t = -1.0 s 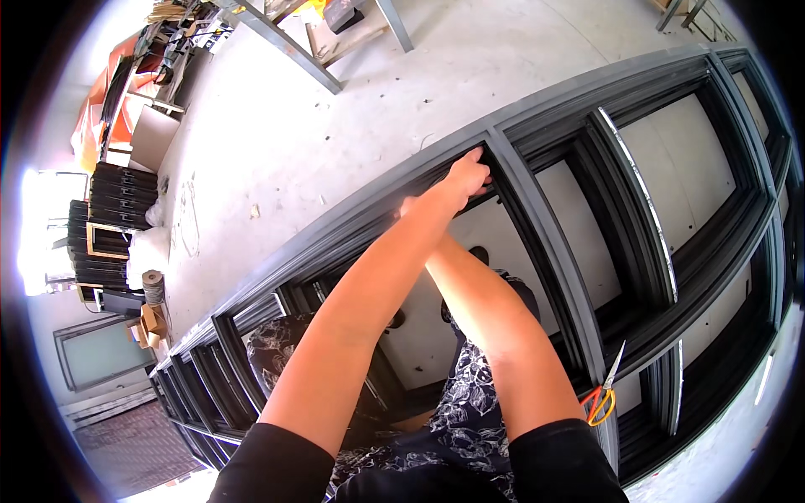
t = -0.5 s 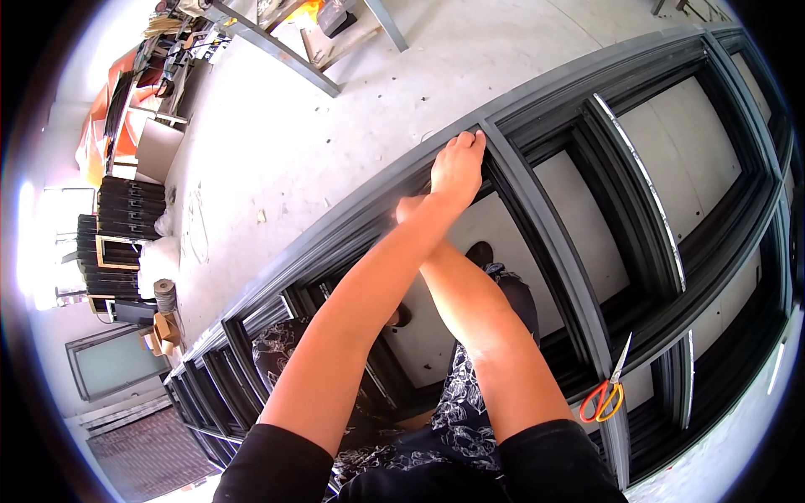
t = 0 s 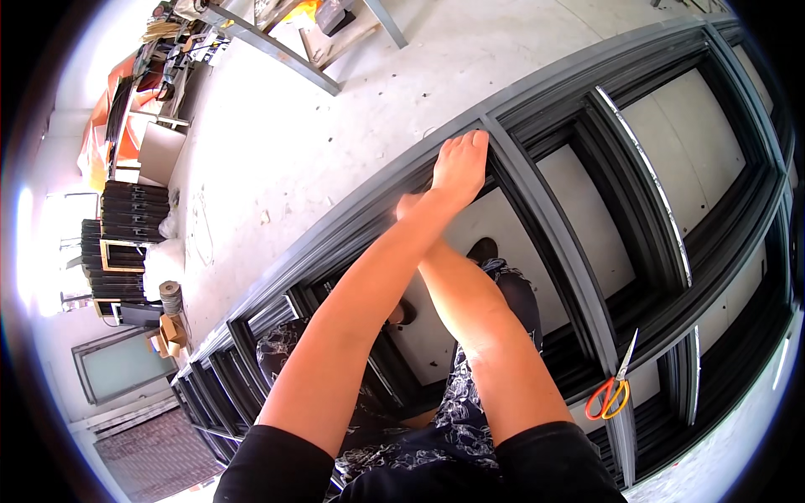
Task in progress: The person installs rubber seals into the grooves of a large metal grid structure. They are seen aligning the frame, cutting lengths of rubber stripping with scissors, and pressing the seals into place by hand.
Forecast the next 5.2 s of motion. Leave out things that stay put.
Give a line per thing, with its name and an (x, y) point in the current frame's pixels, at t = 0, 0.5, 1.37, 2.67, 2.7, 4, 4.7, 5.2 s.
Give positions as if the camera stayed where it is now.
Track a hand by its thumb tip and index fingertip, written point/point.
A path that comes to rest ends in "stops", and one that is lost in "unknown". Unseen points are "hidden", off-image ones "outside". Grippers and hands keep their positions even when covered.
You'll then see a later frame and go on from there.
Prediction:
black rubber seal strip: (488, 146) (487, 146) (472, 152) stops
left hand: (474, 157)/(478, 145) (469, 167)/(477, 153) (447, 167)/(443, 151) (446, 161)/(437, 136) (444, 161)/(434, 137) (441, 159)/(431, 134) stops
right hand: (406, 201)/(403, 208) (405, 201)/(401, 208) (395, 189)/(407, 184) (413, 190)/(419, 175) (410, 192)/(417, 176) (393, 187)/(397, 198) (386, 197)/(397, 193) (411, 167)/(414, 181)

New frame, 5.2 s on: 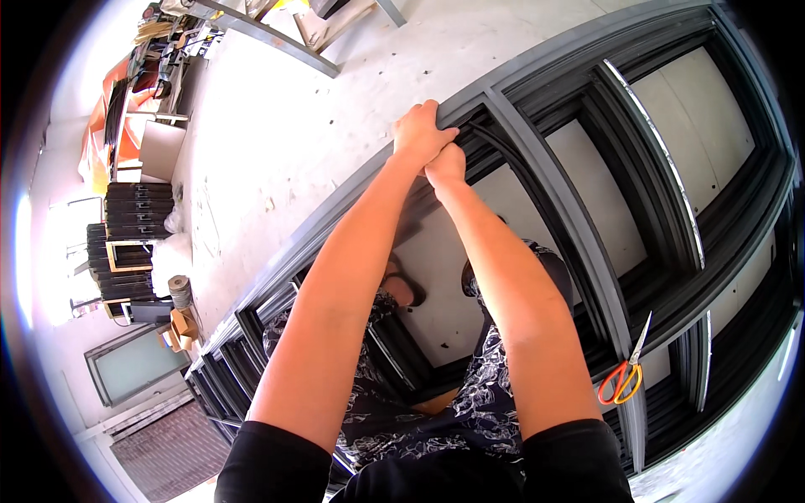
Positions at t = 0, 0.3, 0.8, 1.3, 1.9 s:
left hand: (455, 134)/(435, 115) (476, 123)/(457, 105) (462, 132)/(448, 110) (444, 144)/(429, 121) (429, 157)/(412, 132)
right hand: (418, 144)/(421, 158) (429, 141)/(433, 145) (413, 163)/(422, 167) (384, 193)/(397, 183) (374, 239)/(386, 246)

